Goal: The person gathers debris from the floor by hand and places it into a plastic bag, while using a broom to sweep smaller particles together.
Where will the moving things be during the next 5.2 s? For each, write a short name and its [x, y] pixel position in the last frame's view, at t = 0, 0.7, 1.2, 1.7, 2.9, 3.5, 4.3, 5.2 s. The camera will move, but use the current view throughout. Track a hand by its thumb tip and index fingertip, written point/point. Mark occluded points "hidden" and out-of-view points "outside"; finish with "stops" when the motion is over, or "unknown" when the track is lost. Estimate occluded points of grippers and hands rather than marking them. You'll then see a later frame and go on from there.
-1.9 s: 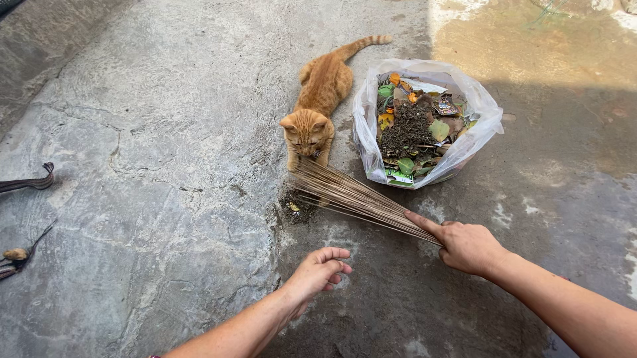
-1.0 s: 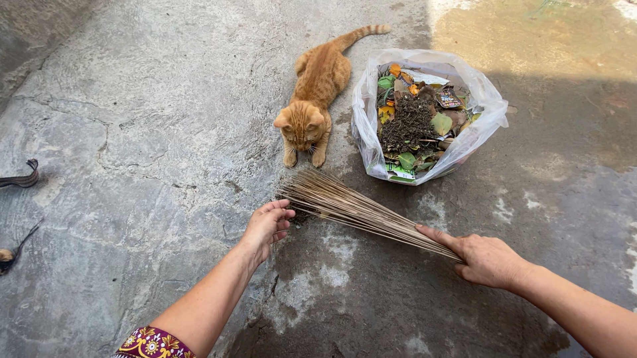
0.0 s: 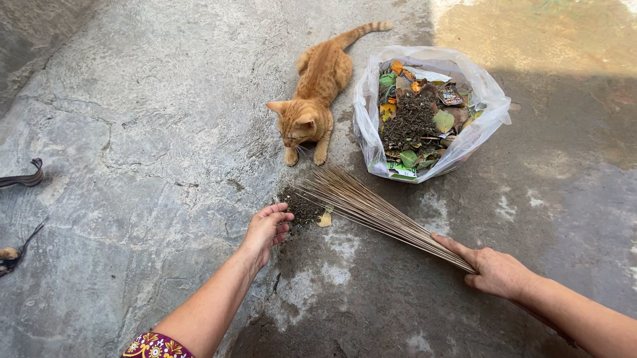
straw stick broom: [423, 242] [483, 232] [505, 234] stops
handful of dark dirt: [304, 207] [304, 207] [304, 207] [304, 207] [294, 196] [292, 197] [297, 172] [419, 85]
left hand: [282, 216]/[286, 205] [277, 229]/[282, 218] [283, 220]/[289, 209] [271, 220]/[273, 188] [291, 214]/[290, 187] [290, 208]/[292, 189] [301, 181]/[303, 162] [403, 90]/[418, 70]
right hand: [470, 280]/[436, 231] [524, 274]/[511, 231] [530, 239]/[525, 206] [340, 223]/[331, 186] [306, 216]/[308, 192] [301, 210]/[303, 194] [308, 181]/[310, 167] [425, 98]/[429, 75]

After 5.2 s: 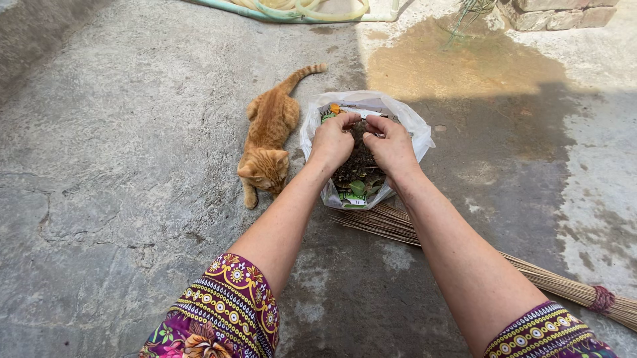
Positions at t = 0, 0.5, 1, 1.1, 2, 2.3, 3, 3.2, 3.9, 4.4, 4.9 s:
clump of dirt with yellow leaves: [254, 263] [254, 263] [254, 263] [254, 263] [254, 263] [254, 263] [254, 263] [218, 237] [232, 241] [242, 243] [248, 243]
left hand: [348, 132]/[358, 114] [343, 141]/[335, 106] [291, 173]/[288, 137] [272, 183]/[274, 153] [246, 290]/[259, 286] [252, 281]/[263, 279] [237, 266]/[246, 248] [237, 263]/[245, 246] [233, 257]/[238, 234] [240, 259]/[244, 239] [248, 252]/[249, 236]
right hand: [367, 138]/[367, 118] [350, 142]/[352, 119] [316, 168]/[312, 144] [301, 177]/[291, 160] [291, 279]/[270, 271] [288, 275]/[269, 268] [280, 270]/[291, 239] [278, 261]/[287, 240] [286, 238]/[286, 238] [280, 256]/[285, 236] [278, 253]/[281, 243]

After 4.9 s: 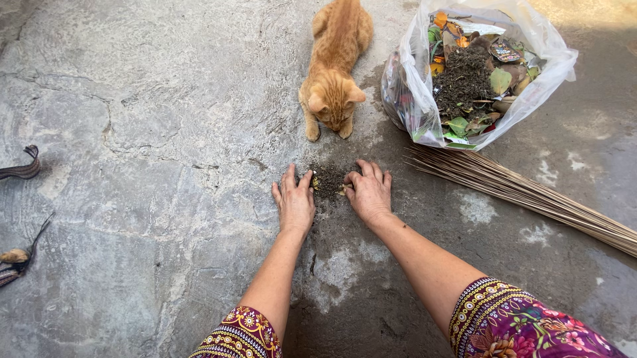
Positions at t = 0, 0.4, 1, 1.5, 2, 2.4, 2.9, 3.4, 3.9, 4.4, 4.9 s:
left hand: [310, 190]/[310, 173] [310, 192]/[309, 176] [311, 205]/[315, 169] [320, 194]/[312, 163] [319, 198]/[308, 172] [335, 209]/[312, 160] [330, 200]/[325, 165] [329, 189]/[324, 168] [325, 191]/[317, 172] [330, 187]/[332, 169] [312, 197]/[313, 174]
right hand: [344, 193]/[346, 183] [349, 184]/[351, 176] [349, 204]/[340, 162] [362, 199]/[356, 156] [361, 213]/[356, 174] [343, 205]/[352, 167] [336, 196]/[336, 163] [337, 189]/[335, 167] [341, 190]/[344, 171] [344, 187]/[343, 170] [348, 195]/[348, 170]

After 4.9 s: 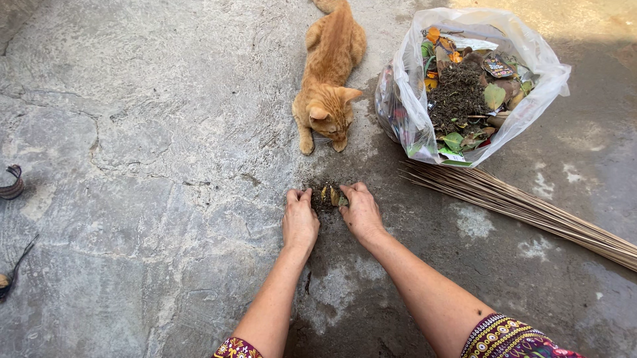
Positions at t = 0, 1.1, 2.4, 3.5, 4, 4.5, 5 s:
clump of dirt with yellow leaves: [327, 197] [330, 192] [453, 53] [457, 55] hidden hidden hidden
left hand: [305, 213]/[307, 190] [327, 202]/[329, 184] [446, 64]/[461, 35] [469, 123]/[449, 79] [491, 96]/[455, 63] [492, 101]/[471, 65] [475, 100]/[451, 74]
right hand: [343, 211]/[342, 186] [337, 200]/[335, 184] [460, 71]/[459, 45] [539, 90]/[497, 74] [545, 77]/[528, 71] [563, 53]/[545, 51] [564, 51]/[548, 45]

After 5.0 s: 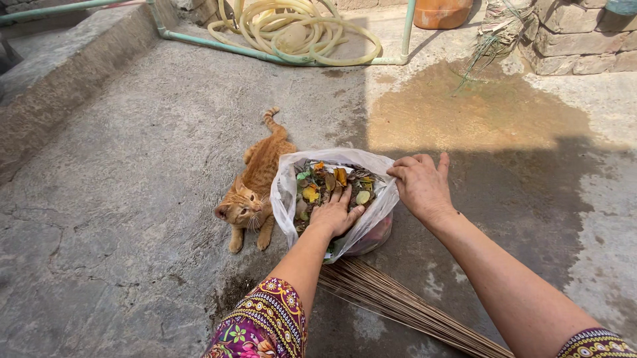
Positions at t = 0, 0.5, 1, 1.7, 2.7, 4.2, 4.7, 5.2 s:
left hand: [360, 209]/[346, 186] [360, 218]/[358, 195] [330, 237]/[339, 222] [317, 219]/[333, 206] [318, 246]/[316, 230] [316, 235]/[318, 212] [295, 204]/[302, 183] [284, 184]/[291, 165]
right hand: [397, 180]/[389, 173] [392, 182]/[373, 167] [346, 227]/[327, 202] [373, 219]/[361, 204] [358, 250]/[350, 242] [368, 210]/[369, 188] [399, 190]/[403, 192] [414, 163]/[405, 161]

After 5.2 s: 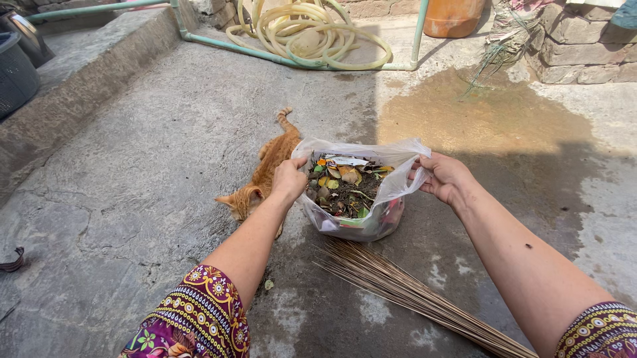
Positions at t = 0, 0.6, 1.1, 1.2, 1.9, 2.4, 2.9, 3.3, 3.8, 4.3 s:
white plastic bag of rubbish: [356, 190] [366, 185] [376, 182] [376, 182] [379, 186] [374, 189] [369, 186] [368, 189] stops
left hand: [298, 175]/[305, 158] [312, 173]/[318, 158] [330, 164]/[327, 150] [314, 159]/[317, 147] [320, 183]/[327, 163] [317, 191]/[322, 168] [306, 185]/[303, 157] [319, 176]/[315, 151] [328, 187]/[339, 150] [324, 182]/[334, 138]
right hand: [423, 157]/[415, 156] [439, 143]/[430, 142] [454, 129]/[445, 127] [457, 116]/[447, 114] [449, 139]/[438, 137] [439, 138]/[430, 138] [441, 144]/[430, 146] [426, 153]/[449, 116] [396, 204]/[401, 161] [395, 186]/[420, 159]

